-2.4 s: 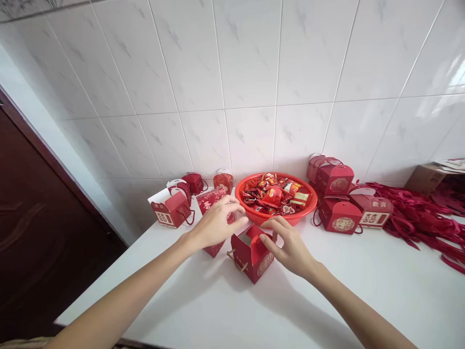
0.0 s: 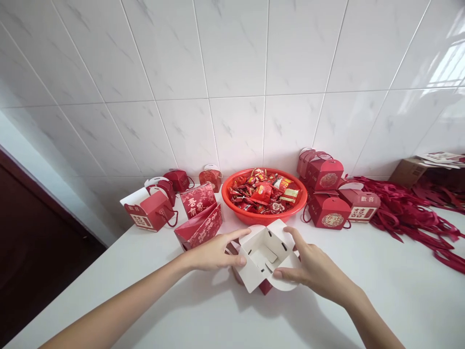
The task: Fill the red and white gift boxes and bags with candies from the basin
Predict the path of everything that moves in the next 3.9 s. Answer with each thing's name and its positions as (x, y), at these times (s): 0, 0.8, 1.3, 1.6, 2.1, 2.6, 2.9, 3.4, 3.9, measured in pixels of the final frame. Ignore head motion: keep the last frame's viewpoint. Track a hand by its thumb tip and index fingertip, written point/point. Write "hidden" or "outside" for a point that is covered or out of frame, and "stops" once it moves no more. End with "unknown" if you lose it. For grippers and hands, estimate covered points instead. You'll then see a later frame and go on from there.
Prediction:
handful of red wrapped candies: hidden hidden (258, 193) (268, 191) (281, 184) (280, 185) (283, 184) stops
left hand: (249, 261)/(252, 228) (250, 212)/(255, 204) (264, 193)/(261, 194) (266, 198)/(266, 194) (261, 200)/(262, 195) (266, 217)/(270, 215) (270, 203)/(270, 205) (261, 189)/(270, 187) (248, 178)/(250, 170)
right hand: (274, 269)/(280, 231) (293, 223)/(292, 224) (298, 218)/(294, 220) (274, 199)/(277, 190) (280, 180)/(285, 184) (280, 181)/(284, 182) (285, 179)/(288, 181) stops

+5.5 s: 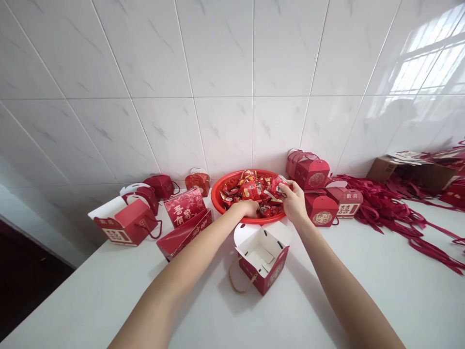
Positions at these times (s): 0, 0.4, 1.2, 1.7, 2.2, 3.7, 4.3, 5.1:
red gift box with tan rope handles: (262, 260) (262, 260) (262, 260) (262, 260) (261, 265) (263, 274) (260, 276) (272, 269)
handful of red wrapped candies: (278, 187) (280, 186) (279, 186) (264, 218) (260, 267) hidden hidden hidden
left hand: (256, 219)/(260, 215) (256, 204)/(264, 200) (252, 195)/(261, 193) (240, 229)/(244, 232) (239, 260)/(242, 243) unknown
right hand: (280, 183)/(284, 184) (280, 183)/(284, 183) (282, 182)/(287, 184) (265, 215)/(266, 214) (259, 240)/(251, 237) (289, 260)/(286, 270) (276, 274)/(272, 257) (264, 275)/(268, 236)

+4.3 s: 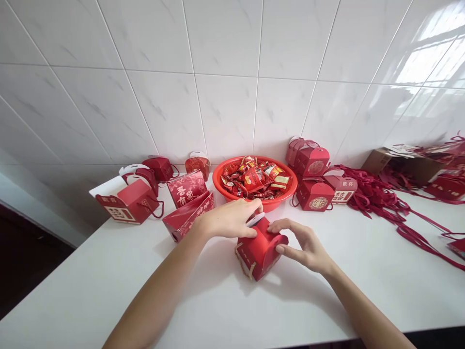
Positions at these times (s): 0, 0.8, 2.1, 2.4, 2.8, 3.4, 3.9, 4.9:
red gift box with tan rope handles: (260, 249) (271, 244) (328, 215) (329, 214) (332, 214) (334, 211) stops
red floral gift bag with gold characters: (187, 219) (187, 219) (187, 219) (187, 219) (187, 219) (187, 219) (195, 229) (257, 237)
left hand: (255, 233)/(259, 222) (271, 242)/(268, 236) (262, 203)/(265, 200) (260, 202)/(262, 199) (258, 204)/(262, 200) (217, 176)/(218, 170) (207, 209)/(219, 190) (258, 213)/(242, 218)
right hand: (276, 247)/(272, 233) (264, 249)/(269, 215) (318, 202)/(333, 190) (309, 196)/(310, 184) (314, 194)/(313, 187) (314, 187)/(318, 178) (278, 215)/(272, 212) (274, 221)/(272, 227)

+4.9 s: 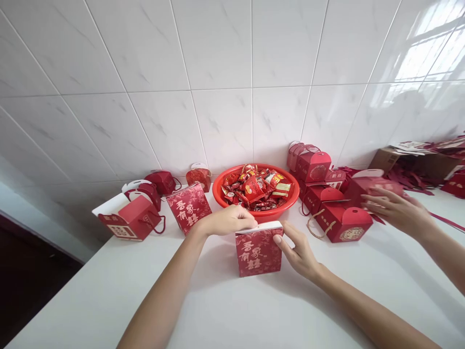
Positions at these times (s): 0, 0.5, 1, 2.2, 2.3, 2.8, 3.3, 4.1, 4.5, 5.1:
red floral gift bag with gold characters: (259, 251) (255, 261) stops
handful of red wrapped candies: hidden hidden hidden hidden hidden (265, 181) (269, 176) (268, 179) (271, 180) (282, 179)
left hand: (258, 226)/(241, 232) (258, 205)/(259, 210) (263, 215)/(264, 213) (268, 185)/(265, 189) (268, 184)/(264, 189) (268, 186)/(269, 180) (263, 187)/(264, 172) (263, 184)/(265, 174) (267, 188)/(269, 175) (261, 211)/(262, 209)
right hand: (276, 233)/(274, 240) (292, 228)/(278, 222) (274, 247)/(268, 229) (282, 226)/(279, 214) (285, 208)/(285, 201) (265, 184)/(266, 182) (270, 178)/(274, 181) (268, 177)/(270, 176) (267, 180)/(272, 176) (278, 173)/(282, 172)

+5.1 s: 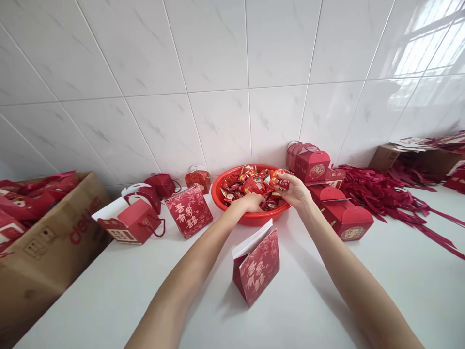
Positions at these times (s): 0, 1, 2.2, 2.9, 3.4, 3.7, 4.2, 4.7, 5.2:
red floral gift bag with gold characters: (256, 265) (256, 265) (257, 270) (257, 260) (258, 242) (266, 242) stops
handful of red wrapped candies: (280, 180) (277, 177) (286, 243) (292, 245) (288, 214) (285, 195) (282, 192) (274, 198) (272, 212)
left hand: (261, 213)/(262, 211) (270, 185)/(259, 169) (257, 207)/(269, 208) (254, 240)/(267, 232) (242, 215)/(250, 215) (258, 220)/(258, 216) (264, 223)/(262, 217) (266, 233)/(262, 215) (264, 236)/(261, 211)
right hand: (276, 175)/(281, 174) (271, 173)/(272, 172) (279, 249)/(269, 255) (284, 252)/(271, 257) unknown

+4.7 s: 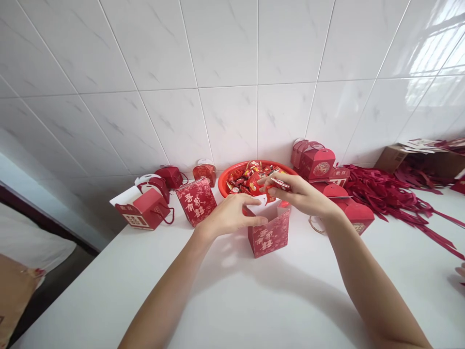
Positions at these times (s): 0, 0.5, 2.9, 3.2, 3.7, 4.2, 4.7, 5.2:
red floral gift bag with gold characters: (268, 228) (268, 230) hidden (355, 183) stops
red floral gift bag with gold characters: (196, 202) (196, 202) (198, 203) (207, 209) (268, 235) (263, 229) stops
handful of red wrapped candies: (278, 190) (276, 204) hidden hidden hidden hidden hidden hidden
large red candy packet: hidden hidden hidden hidden hidden (258, 184) (267, 179) (279, 168)
left hand: (269, 222)/(265, 206) (267, 224)/(265, 202) (193, 185)/(195, 182) (205, 180)/(206, 183) (268, 210)/(271, 215) (261, 210)/(268, 206) (250, 188)/(254, 181) (240, 201)/(250, 194)
right hand: (267, 188)/(264, 193) (264, 185)/(255, 178) unknown

